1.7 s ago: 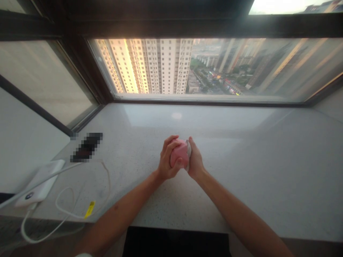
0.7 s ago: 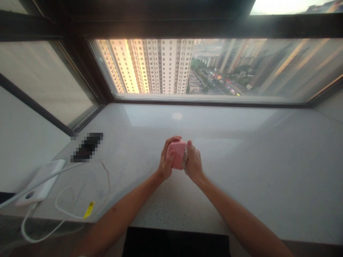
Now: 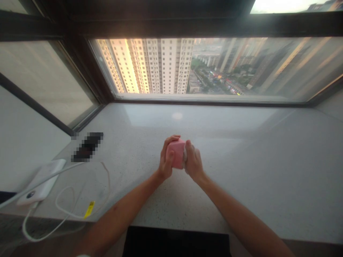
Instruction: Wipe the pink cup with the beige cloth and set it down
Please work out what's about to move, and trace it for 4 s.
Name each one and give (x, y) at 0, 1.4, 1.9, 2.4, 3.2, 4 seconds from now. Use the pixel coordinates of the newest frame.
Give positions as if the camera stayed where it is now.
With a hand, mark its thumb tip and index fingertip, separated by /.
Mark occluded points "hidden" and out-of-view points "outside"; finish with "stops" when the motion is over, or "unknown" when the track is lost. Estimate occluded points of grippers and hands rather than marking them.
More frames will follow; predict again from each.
right hand: (188, 141)/(183, 155) (189, 140)/(185, 155) (183, 145)/(180, 157) (187, 144)/(183, 156) (181, 151)/(182, 159) (173, 160)/(181, 166)

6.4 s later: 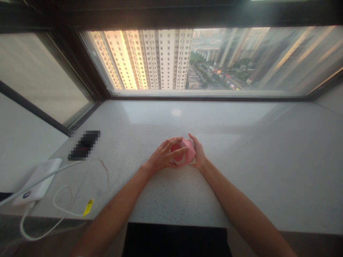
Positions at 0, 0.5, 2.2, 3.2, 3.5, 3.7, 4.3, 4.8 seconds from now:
pink cup: (183, 151) (183, 152) (188, 148) (180, 152) (174, 154) (175, 152) (184, 152) (176, 151)
beige cloth: (193, 160) (193, 160) (198, 160) (186, 156) (183, 155) (185, 151) (194, 161) (184, 151)
left hand: (180, 165)/(187, 148) (181, 167)/(184, 145) (184, 164)/(180, 139) (182, 168)/(179, 140) (171, 159)/(182, 147) (168, 155)/(179, 139) (184, 166)/(184, 144) (168, 145)/(178, 136)
right hand: (188, 134)/(182, 145) (190, 133)/(180, 145) (192, 131)/(185, 140) (184, 139)/(180, 150) (169, 160)/(182, 168) (171, 154)/(182, 163) (187, 133)/(180, 145) (171, 153)/(182, 161)

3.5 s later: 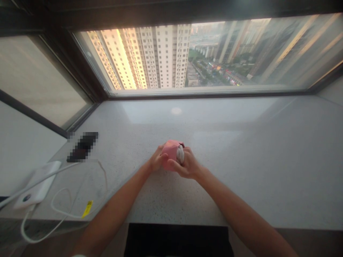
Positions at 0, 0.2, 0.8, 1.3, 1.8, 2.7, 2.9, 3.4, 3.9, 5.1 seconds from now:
pink cup: (171, 153) (173, 151) (182, 150) (173, 150) (175, 150) (177, 152) (174, 149) (175, 151) (177, 150) (175, 153)
beige cloth: (181, 153) (182, 150) (192, 160) (182, 150) (185, 149) (181, 149) (181, 149) (186, 146) (186, 165) (184, 166)
left hand: (168, 158)/(180, 146) (165, 155)/(177, 138) (183, 165)/(182, 143) (165, 144)/(176, 134) (174, 152)/(176, 136) (175, 156)/(177, 137) (166, 142)/(176, 136) (168, 149)/(174, 134) (172, 155)/(176, 136) (168, 154)/(175, 137)
right hand: (166, 160)/(180, 167) (168, 153)/(180, 162) (184, 131)/(178, 144) (169, 153)/(180, 160) (174, 146)/(177, 156) unknown

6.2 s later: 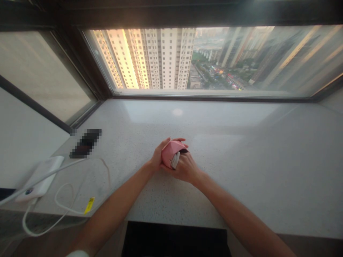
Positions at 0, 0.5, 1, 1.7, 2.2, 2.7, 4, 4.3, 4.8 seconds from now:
pink cup: (173, 153) (174, 157) (182, 157) (175, 154) (179, 154) (178, 157) (176, 151) (179, 156) (178, 151)
beige cloth: (175, 160) (185, 152) (183, 155) (182, 158) (189, 151) (185, 169) (182, 156) (192, 169) (203, 135)
left hand: (170, 138)/(183, 142) (166, 145)/(174, 131) (183, 175)/(185, 163) (173, 144)/(184, 145) (161, 147)/(172, 129) (175, 160)/(182, 144) (174, 146)/(181, 139) (178, 140)/(189, 144) (172, 138)/(183, 140)
right hand: (162, 165)/(169, 164) (170, 153)/(171, 157) unknown

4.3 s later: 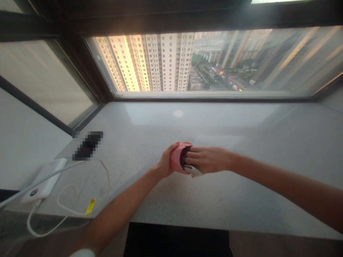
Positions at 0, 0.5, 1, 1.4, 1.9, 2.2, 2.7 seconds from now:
pink cup: (180, 157) (178, 152) (182, 153) (185, 154) (181, 152) (184, 150) (181, 154)
beige cloth: (192, 170) (202, 136) (184, 151) (193, 148) (189, 147) (195, 140) (187, 152)
left hand: (178, 142)/(189, 145) (172, 140)/(183, 141) unknown
right hand: (189, 172)/(187, 169) (226, 125)/(207, 121) (187, 162)/(183, 144) (194, 152)/(191, 139) (190, 156)/(186, 140) (194, 150)/(189, 136) (187, 158)/(183, 143)

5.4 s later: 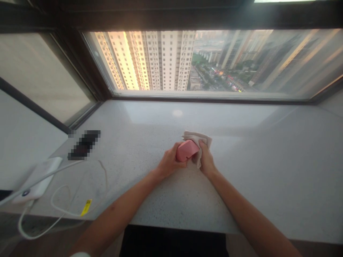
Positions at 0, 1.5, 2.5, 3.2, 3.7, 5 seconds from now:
beige cloth: (199, 146) (195, 142) (182, 151) (183, 152) (201, 143) (181, 153)
left hand: (188, 161)/(186, 144) (187, 162)/(184, 149) (185, 158)/(183, 152) (187, 159)/(185, 150) (189, 161)/(186, 146) unknown
right hand: (200, 140)/(188, 140) (192, 151)/(187, 138) (181, 159)/(177, 145) (181, 161)/(176, 147) (203, 141)/(195, 140) (182, 160)/(176, 146)

